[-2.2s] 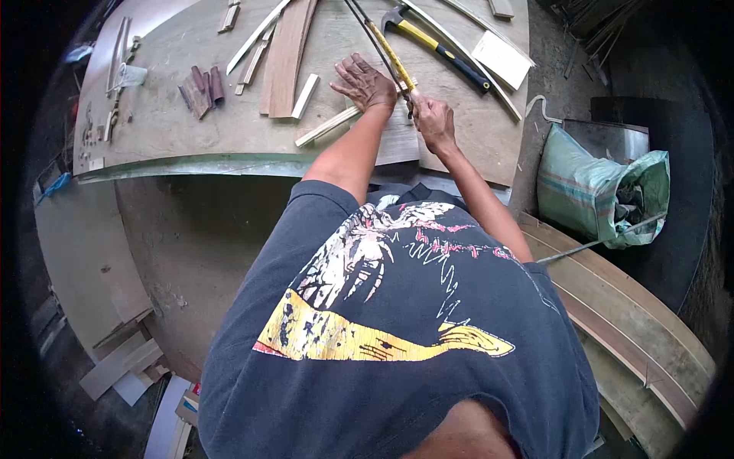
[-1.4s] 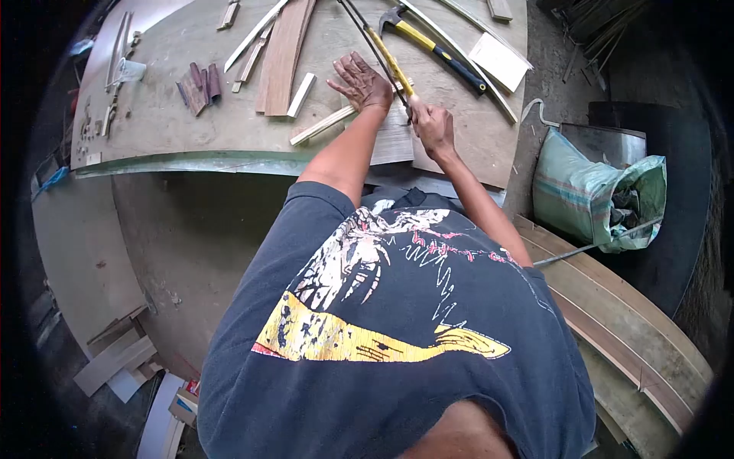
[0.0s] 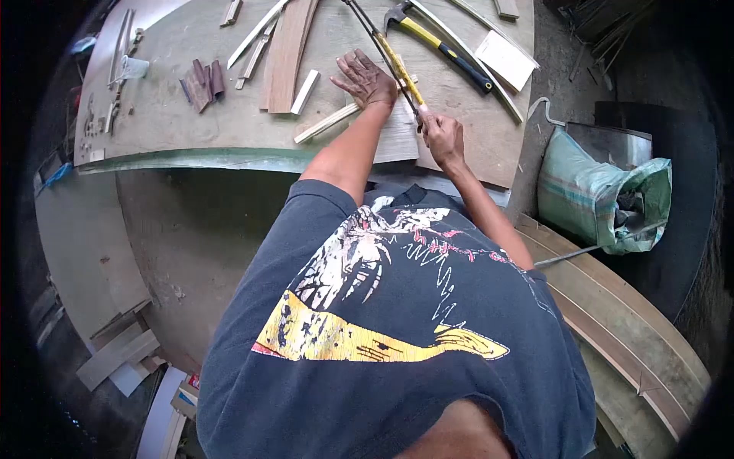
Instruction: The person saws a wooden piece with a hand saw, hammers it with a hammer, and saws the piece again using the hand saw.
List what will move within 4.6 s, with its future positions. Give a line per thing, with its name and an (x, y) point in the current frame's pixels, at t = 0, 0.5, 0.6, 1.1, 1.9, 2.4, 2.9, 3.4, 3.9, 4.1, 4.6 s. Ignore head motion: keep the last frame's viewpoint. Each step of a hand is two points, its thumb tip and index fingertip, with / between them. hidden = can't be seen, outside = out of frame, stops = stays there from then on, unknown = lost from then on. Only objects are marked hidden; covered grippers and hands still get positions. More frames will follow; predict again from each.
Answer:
yellow hacksaw: (400, 68) (409, 68) (406, 69) (400, 71) (403, 77) (402, 79) (410, 76) (411, 78) (409, 76) (407, 72) (418, 75)
left hand: (378, 70)/(355, 51) (390, 95)/(375, 81) (388, 103)/(383, 91) (388, 104)/(382, 98) (377, 80)/(359, 63) (381, 79)/(357, 59) (379, 77)/(354, 56) (380, 74)/(354, 57) (384, 70)/(354, 54) (376, 67)/(353, 52) (380, 73)/(352, 54)
right hand: (422, 109)/(426, 133) (432, 104)/(432, 130) (429, 106)/(432, 132) (427, 115)/(431, 138) (427, 118)/(429, 140) (428, 121)/(431, 140) (438, 111)/(442, 138) (439, 114)/(440, 138) (442, 114)/(446, 136) (440, 106)/(447, 132) (453, 110)/(451, 135)

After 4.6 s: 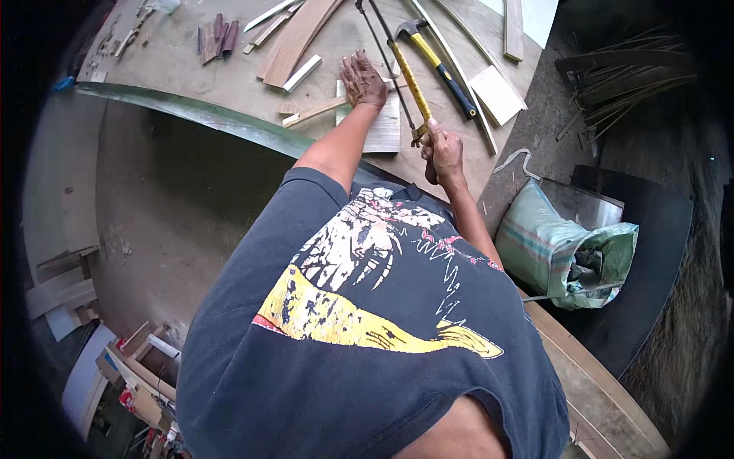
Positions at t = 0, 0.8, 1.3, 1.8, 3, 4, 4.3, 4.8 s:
yellow hacksaw: (409, 80) (407, 76) (402, 75) (399, 74) (403, 74) (395, 73) stops
left hand: (376, 75)/(358, 51) (376, 89)/(376, 82) (376, 85)/(383, 79) (375, 86)/(383, 79) (381, 79)/(377, 76) (381, 79)/(381, 73) (382, 79)/(381, 72) (365, 65)/(357, 65)
right hand: (432, 120)/(423, 143) (426, 116)/(418, 140) (421, 114)/(416, 136) (420, 112)/(414, 134) (422, 110)/(417, 133) (416, 111)/(415, 134) (418, 109)/(415, 132) (413, 114)/(416, 137)

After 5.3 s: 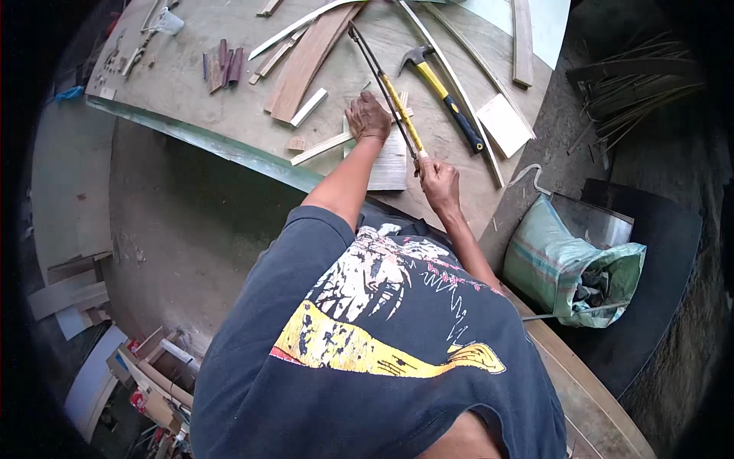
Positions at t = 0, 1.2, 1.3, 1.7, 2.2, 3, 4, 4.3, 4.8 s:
yellow hacksaw: (401, 112) (397, 122) (396, 118) (396, 121) (408, 123) (407, 122) (405, 128) (414, 132) (407, 132)
left hand: (376, 103)/(374, 97) (377, 113)/(375, 104) (378, 115)/(373, 104) (379, 115)/(372, 109) (380, 112)/(371, 105) (378, 111)/(372, 104) (378, 106)/(373, 104) (389, 121)/(382, 117) (389, 123)/(382, 119)
right hand: (422, 155)/(424, 175) (417, 167)/(419, 191) (416, 166)/(416, 188) (416, 169)/(413, 189) (428, 167)/(420, 190) (426, 163)/(418, 187) (424, 174)/(423, 195) (435, 175)/(425, 198) (431, 177)/(425, 200)

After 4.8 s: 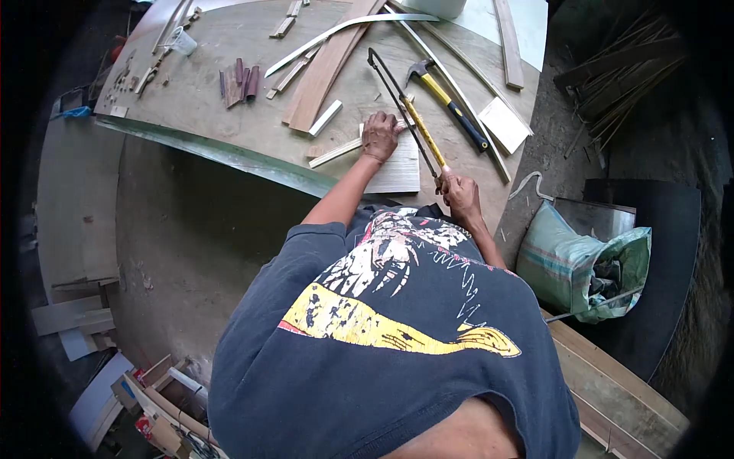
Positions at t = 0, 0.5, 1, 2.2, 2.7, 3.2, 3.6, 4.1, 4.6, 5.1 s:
left hand: (402, 128)/(395, 125) (403, 130)/(395, 126) (404, 134)/(398, 130) (402, 133)/(399, 130) (389, 113)/(383, 116) (392, 113)/(387, 116) (392, 113)/(387, 116) (404, 135)/(401, 127) (396, 127)/(394, 120) (396, 124)/(388, 123)
right hand: (446, 167)/(443, 191) (451, 168)/(445, 192) (456, 168)/(449, 191) (447, 168)/(443, 191) (434, 159)/(434, 180) (437, 155)/(435, 180) (441, 164)/(437, 185) (450, 165)/(445, 186) (446, 164)/(441, 185) (439, 163)/(437, 186)

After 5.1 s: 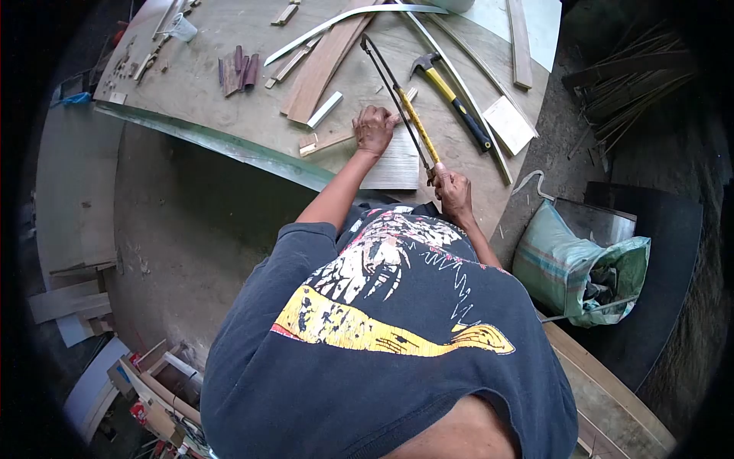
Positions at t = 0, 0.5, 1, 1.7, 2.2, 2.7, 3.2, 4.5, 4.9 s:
left hand: (397, 119)/(389, 118) (398, 119)/(388, 118) (398, 118)/(387, 117) (397, 121)/(389, 119) (401, 120)/(390, 118) (392, 112)/(384, 114) (384, 106)/(379, 108) (385, 110)/(382, 111) (390, 112)/(382, 109)

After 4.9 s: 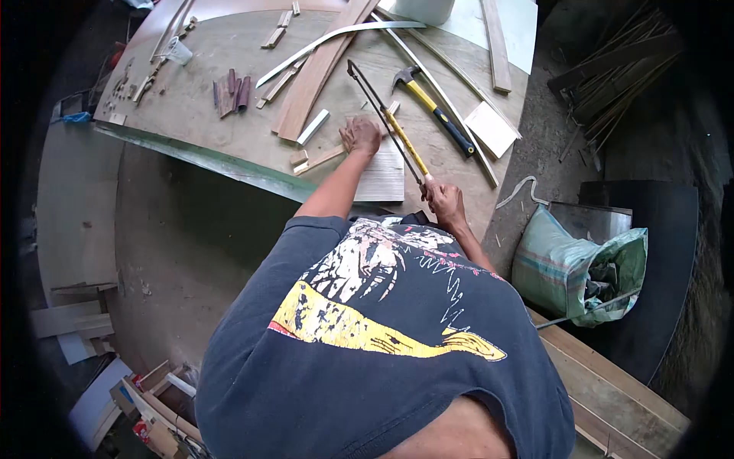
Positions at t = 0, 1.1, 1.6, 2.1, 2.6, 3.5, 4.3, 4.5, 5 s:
pale rectangular plywood board: (380, 171) (359, 156) (351, 146) stops
left hand: (374, 126)/(367, 123) (389, 184)/(373, 148) (361, 176)/(356, 139) (369, 132)/(355, 121) (356, 114)/(346, 115) stops

